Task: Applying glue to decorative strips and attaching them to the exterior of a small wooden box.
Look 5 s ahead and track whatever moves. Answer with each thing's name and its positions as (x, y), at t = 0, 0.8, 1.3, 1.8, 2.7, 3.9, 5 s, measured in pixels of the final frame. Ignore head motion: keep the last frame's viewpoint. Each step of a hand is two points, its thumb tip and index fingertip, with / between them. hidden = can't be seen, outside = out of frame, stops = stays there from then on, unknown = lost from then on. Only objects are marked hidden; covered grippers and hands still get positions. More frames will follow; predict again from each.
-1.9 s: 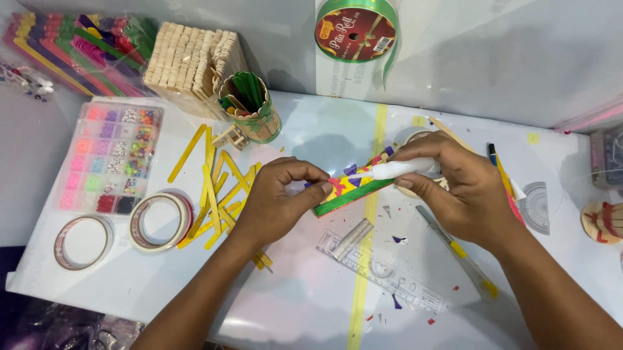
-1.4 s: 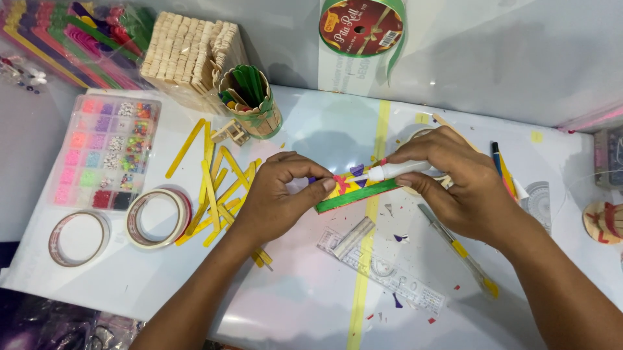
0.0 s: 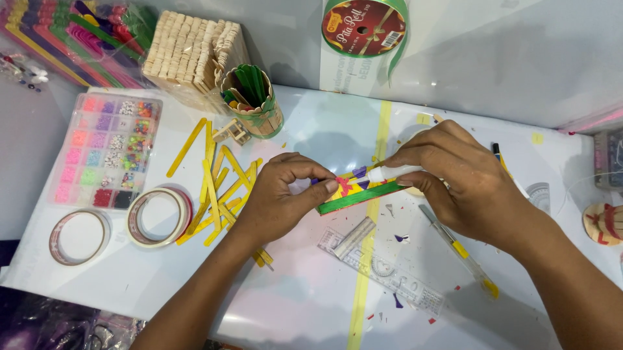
small white glue bottle: (392, 173) (392, 172) (393, 171) (410, 164) (413, 164) (404, 171) (408, 164)
left hand: (336, 184)/(338, 186) (335, 183)/(337, 185) (334, 183)/(336, 184) (336, 180)/(337, 182) (340, 181)/(338, 189) (341, 177)/(337, 187) (332, 157)/(336, 185)
right hand: (401, 171)/(388, 162) (402, 168)/(388, 161) (400, 170)/(388, 162) (413, 173)/(414, 153) (414, 174)/(416, 154) (404, 182)/(407, 159) (408, 176)/(409, 155)

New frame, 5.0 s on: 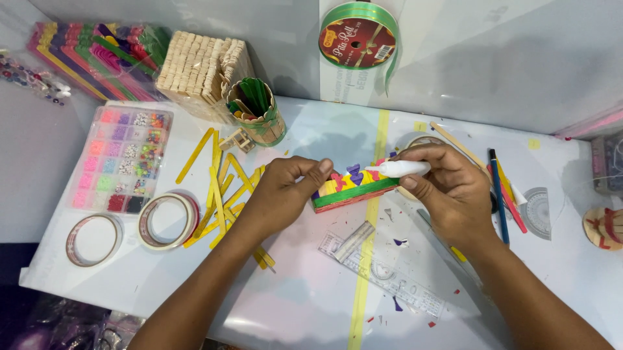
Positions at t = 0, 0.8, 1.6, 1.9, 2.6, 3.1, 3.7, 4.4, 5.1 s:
colorful popsicle stick box: (355, 186) (356, 186) (360, 184) (362, 183) (365, 173) (365, 172) (352, 178) stops
small white glue bottle: (402, 168) (400, 169) (405, 184) (412, 179) (419, 153) (420, 152) (415, 160) stops
left hand: (330, 162)/(335, 189) (338, 179)/(336, 190) (344, 174)/(343, 192) (340, 190)/(348, 188) (365, 204)/(367, 179) (360, 205)/(362, 181) (320, 186)/(333, 170) (323, 176)/(329, 170) (322, 184)/(334, 181)
right hand: (403, 180)/(403, 159) (401, 180)/(401, 160) (407, 196)/(411, 173) (414, 190)/(419, 168) (421, 164)/(424, 144) (421, 164)/(425, 145) (414, 168)/(420, 149) stops

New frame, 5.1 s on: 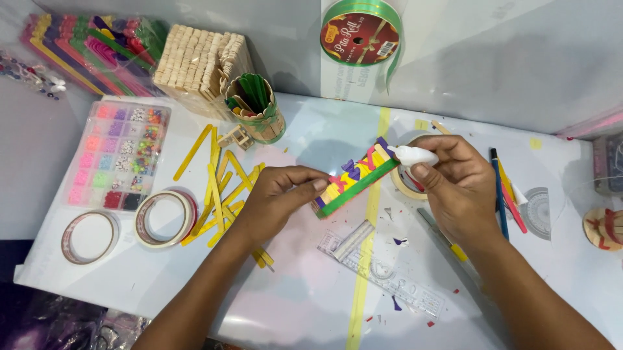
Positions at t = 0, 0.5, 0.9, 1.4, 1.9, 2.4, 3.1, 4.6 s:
colorful popsicle stick box: (354, 178) (354, 183) (354, 182) (353, 182) (356, 183) (352, 183) (337, 195) (337, 198)
small white glue bottle: (415, 156) (409, 153) (410, 152) (410, 152) (409, 152) (405, 160) (420, 186) (407, 185)
left hand: (322, 184)/(335, 181) (332, 192)/(337, 182) (330, 189)/(334, 181) (331, 185)/(337, 188) (340, 193)/(342, 198) (341, 170)/(345, 170) (342, 193)/(348, 190) (345, 194)/(352, 190)
right hand: (415, 166)/(419, 147) (411, 161)/(414, 144) (411, 162)/(414, 144) (410, 162)/(415, 145) (410, 160)/(414, 143) (407, 170)/(413, 150) (424, 196)/(429, 175) (406, 194)/(408, 174)

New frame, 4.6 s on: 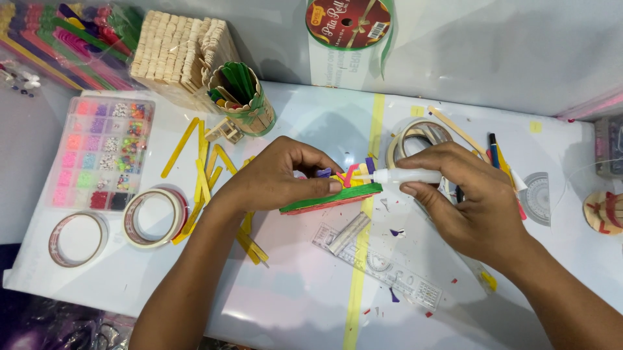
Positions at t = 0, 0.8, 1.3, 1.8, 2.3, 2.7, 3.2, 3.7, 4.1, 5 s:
small white glue bottle: (403, 176) (409, 172) (404, 163) (402, 162) (401, 163) (399, 162) (400, 162) (402, 161) stops
left hand: (338, 187)/(346, 183) (339, 188)/(345, 183) (343, 185)/(350, 167) (354, 177)/(360, 157) (345, 174)/(368, 140) (347, 173)/(366, 129) (348, 172)/(366, 128) (351, 173)/(363, 132) (347, 173)/(367, 130) (346, 171)/(364, 131)
right hand: (402, 186)/(403, 164) (409, 181)/(412, 163) (411, 172)/(406, 153) (407, 174)/(403, 153) (405, 172)/(401, 153) (404, 172)/(401, 152) (405, 172)/(401, 153) (407, 170)/(403, 151) stops

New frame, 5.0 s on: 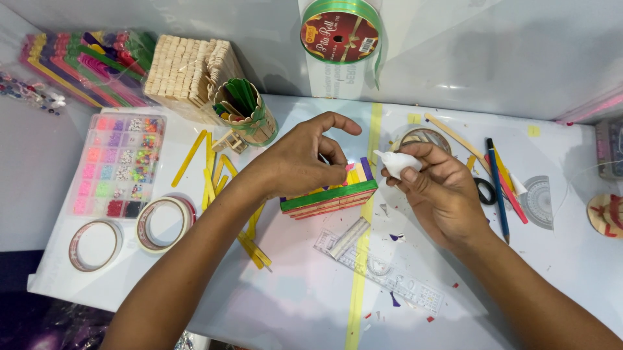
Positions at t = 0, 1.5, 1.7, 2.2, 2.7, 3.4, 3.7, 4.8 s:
colorful popsicle stick box: (329, 192) (328, 192) (328, 192) (328, 191) (333, 191) (333, 186) (337, 179) (344, 211)
left hand: (341, 176)/(358, 138) (343, 176)/(359, 137) (341, 177)/(359, 137) (342, 175)/(359, 137) (340, 177)/(358, 154) (342, 169)/(353, 154) (350, 187)/(353, 145) (338, 238)/(348, 200)
right hand: (404, 173)/(400, 153) (406, 173)/(402, 153) (406, 173)/(401, 153) (407, 173)/(402, 153) (406, 171)/(404, 152) (402, 168)/(402, 149) (403, 163)/(404, 144) (411, 179)/(402, 166)

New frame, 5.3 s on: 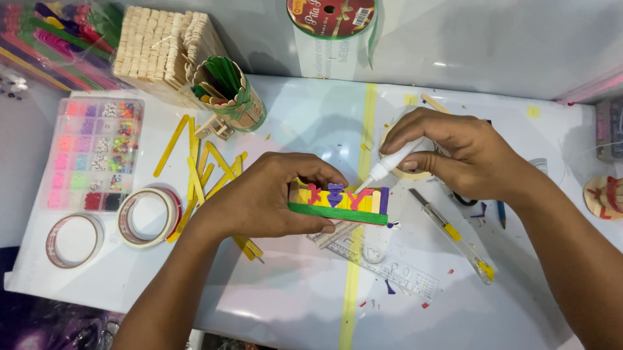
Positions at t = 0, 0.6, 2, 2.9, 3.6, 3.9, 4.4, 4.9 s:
small white glue bottle: (392, 160) (391, 161) (389, 163) (406, 194) stops
left hand: (333, 229)/(344, 190) (332, 231)/(343, 190) (332, 231)/(344, 192) (353, 222)/(355, 187) (351, 188)/(354, 195) (353, 194)/(349, 203) (356, 188)/(347, 199) (355, 194)/(353, 190)
right hand: (402, 163)/(389, 153) (399, 165)/(384, 155) (401, 163)/(383, 157) (413, 203)/(405, 185) (414, 204)/(408, 187) (415, 202)/(407, 185) stops

